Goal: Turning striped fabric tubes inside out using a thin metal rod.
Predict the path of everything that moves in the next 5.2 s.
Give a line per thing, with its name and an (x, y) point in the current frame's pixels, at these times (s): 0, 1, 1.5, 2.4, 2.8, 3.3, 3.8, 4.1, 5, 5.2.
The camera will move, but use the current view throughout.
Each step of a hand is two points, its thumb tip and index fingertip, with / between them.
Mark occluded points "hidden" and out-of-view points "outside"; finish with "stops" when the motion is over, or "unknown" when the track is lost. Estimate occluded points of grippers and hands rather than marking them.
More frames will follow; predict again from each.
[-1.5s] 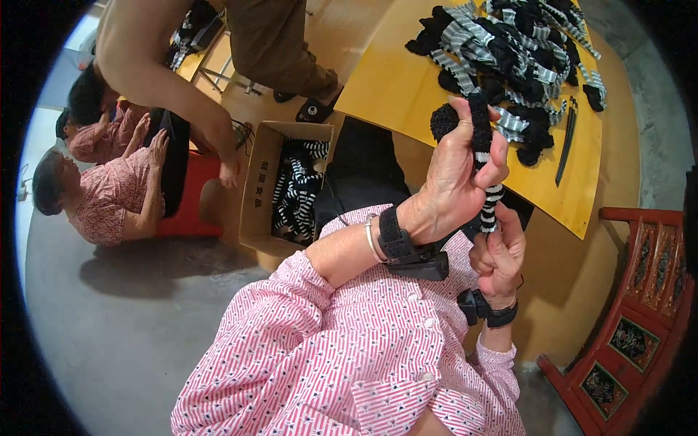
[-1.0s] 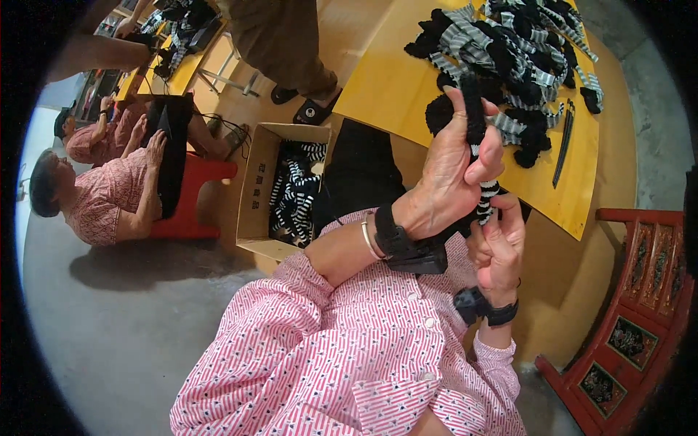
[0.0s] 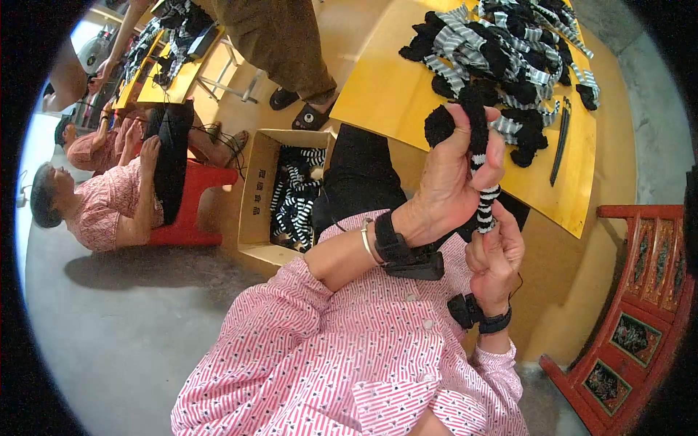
black-and-white striped fabric tube with fuzzy black end: (478, 158) (481, 152) (484, 161) (483, 160) (483, 164) (473, 157) (476, 154) (467, 152) stops
left hand: (451, 104)/(492, 110) (456, 93)/(492, 94) (453, 105)/(503, 122) (458, 105)/(506, 118) (456, 101)/(497, 104) (449, 102)/(497, 125) (467, 99)/(490, 88) (462, 97)/(480, 91) (430, 90)/(478, 106) (435, 98)/(484, 118)
right hand: (492, 230)/(492, 201) (496, 231)/(489, 198) (500, 230)/(491, 211) (503, 226)/(490, 211) (500, 231)/(489, 209) (488, 211)/(486, 207) (499, 213)/(479, 204) (490, 215)/(471, 206) (487, 223)/(474, 203) (485, 223)/(477, 210)

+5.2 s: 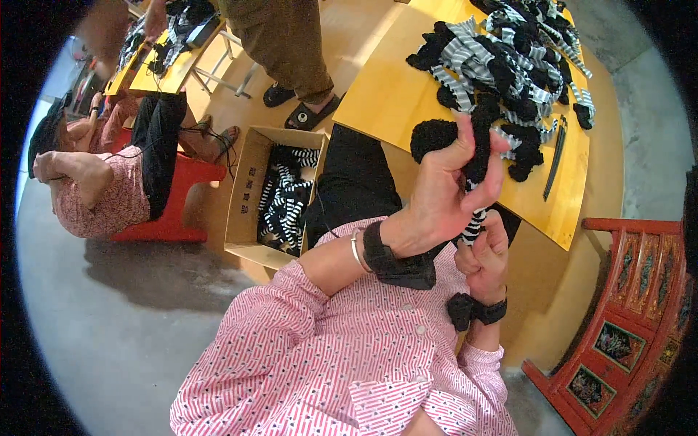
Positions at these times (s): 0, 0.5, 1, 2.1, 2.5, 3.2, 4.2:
black-and-white striped fabric tube with fuzzy black end: (476, 172) (477, 163) (492, 170) (504, 172) (498, 171) (491, 173) (497, 171)
left hand: (453, 115)/(497, 139) (457, 105)/(502, 129) (483, 121)/(508, 119) (469, 123)/(477, 120) (463, 120)/(472, 118) (484, 141)/(471, 118) (449, 111)/(466, 116)
right hand: (485, 236)/(478, 223) (488, 219)/(485, 212) (514, 232)/(487, 202) (506, 233)/(500, 204) (509, 232)/(500, 205) (493, 236)/(495, 212) (505, 236)/(499, 210)

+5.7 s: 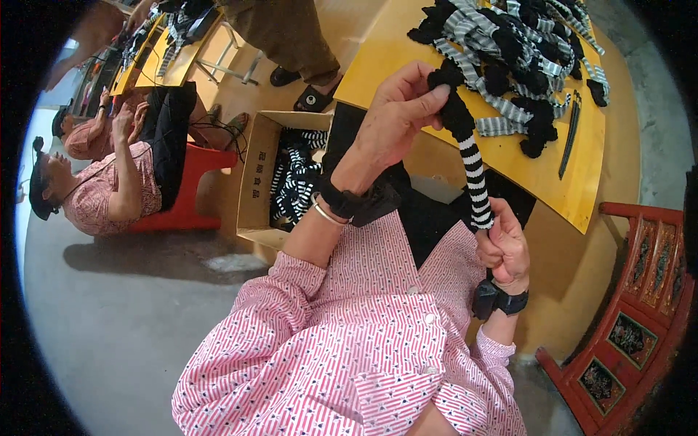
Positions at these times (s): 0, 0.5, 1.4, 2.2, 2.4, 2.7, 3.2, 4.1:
black-and-white striped fabric tube with fuzzy black end: (467, 144) (480, 149) (488, 156) (480, 160) (482, 163) (476, 159) (472, 148) (457, 119)
thin dark metal rod: (487, 238) (487, 270) hidden hidden (489, 271) hidden hidden hidden
left hand: (442, 87)/(448, 80) (460, 94)/(465, 83) (467, 107)/(463, 80) (457, 102)/(459, 89) (461, 110)/(465, 94) (459, 118)/(459, 84) (453, 95)/(457, 74) (438, 68)/(471, 81)
right hand: (494, 224)/(483, 201) (497, 214)/(491, 188) (502, 215)/(498, 187) (498, 220)/(492, 194) (498, 218)/(488, 194) (492, 214)/(484, 190) (493, 204)/(482, 179) (483, 203)/(481, 178)

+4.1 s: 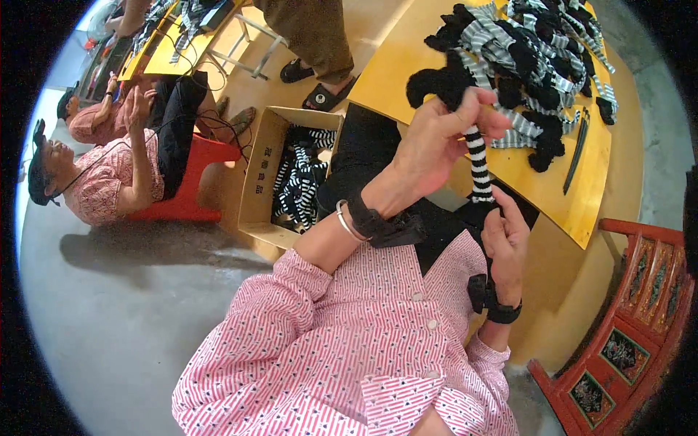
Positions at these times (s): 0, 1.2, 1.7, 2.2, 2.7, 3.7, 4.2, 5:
thin dark metal rod: hidden (499, 131) (519, 134) (533, 146) (542, 134) (514, 116) (505, 112) (536, 120)
left hand: (461, 79)/(490, 94) (373, 115)/(375, 118) (470, 286)/(494, 281) (472, 246)/(499, 230) (449, 217)/(455, 205) (484, 150)/(484, 146) (499, 145)/(497, 136) (487, 130)/(491, 115)
right hand: (490, 215)/(490, 189) (504, 156)/(507, 155) (522, 170)/(519, 173) (531, 183)/(525, 182) (536, 175)/(533, 166) (506, 150)/(505, 151) (507, 148)/(500, 149) (531, 153)/(527, 155)

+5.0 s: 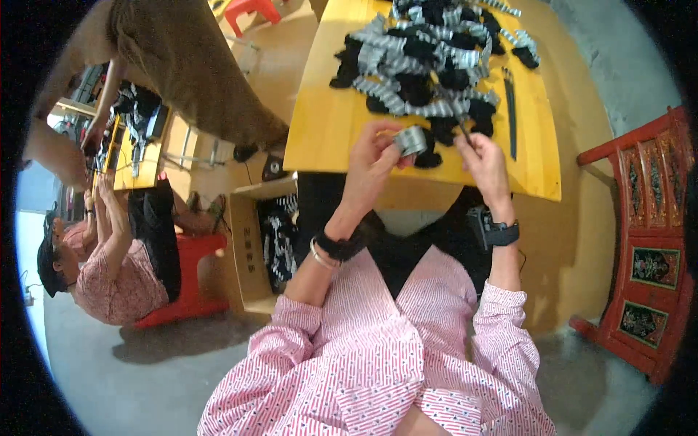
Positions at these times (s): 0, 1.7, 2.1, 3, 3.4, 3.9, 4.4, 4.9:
thin dark metal rod: (452, 107) (407, 136) (428, 131) (440, 137) (444, 115) (438, 118) (439, 125) (445, 125)
black-and-white striped fabric tube with fuzzy black end: (414, 142) (419, 165) (421, 161) (418, 161) (421, 168) (419, 161) (420, 163) (414, 165)
left hand: (401, 144)/(400, 128) (416, 174)/(418, 153) (416, 170)/(412, 149) (426, 178)/(417, 159) (428, 189)/(424, 171) (427, 188)/(427, 170) (427, 186)/(427, 176) (424, 186)/(423, 185)
right hand: (460, 141)/(459, 144) (433, 179)/(437, 171) (424, 173)/(433, 174) (437, 173)/(441, 175) (440, 165)/(437, 174) (438, 170)/(436, 178) (431, 176)/(435, 179) (435, 172)/(437, 177)

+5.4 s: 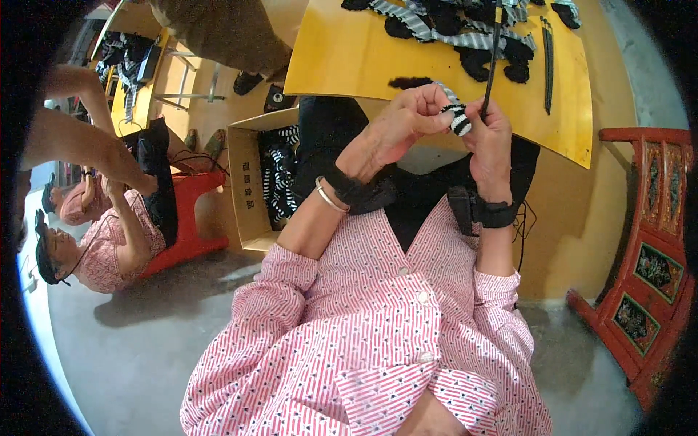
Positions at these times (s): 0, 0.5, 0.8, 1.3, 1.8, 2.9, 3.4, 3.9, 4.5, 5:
thin dark metal rod: (494, 61) (500, 57) (501, 58) (492, 57) (491, 56) (497, 60) (479, 52) (490, 59) (473, 50) (497, 66)
black-and-white striped fabric tube with fuzzy black end: (450, 102) (456, 95) (456, 93) (454, 106) (453, 100) (457, 108) (453, 113) (450, 105) (439, 111) (460, 106)
left hand: (452, 121)/(447, 114) (454, 113)/(453, 100) (452, 110)/(451, 98) (447, 117)/(451, 111) (449, 108)/(452, 103) (448, 113)/(453, 102) (444, 124)/(447, 124) (440, 106)/(442, 110) (434, 107)/(431, 113) (453, 99)/(450, 104)
right hand: (466, 105)/(466, 111) (467, 99)/(467, 104) (466, 99)/(466, 105) (466, 100)/(466, 106) (467, 94)/(464, 103) (467, 95)/(466, 101) (461, 95)/(460, 104) (461, 100)/(463, 111) (450, 98)/(456, 104) (476, 91)/(471, 104)

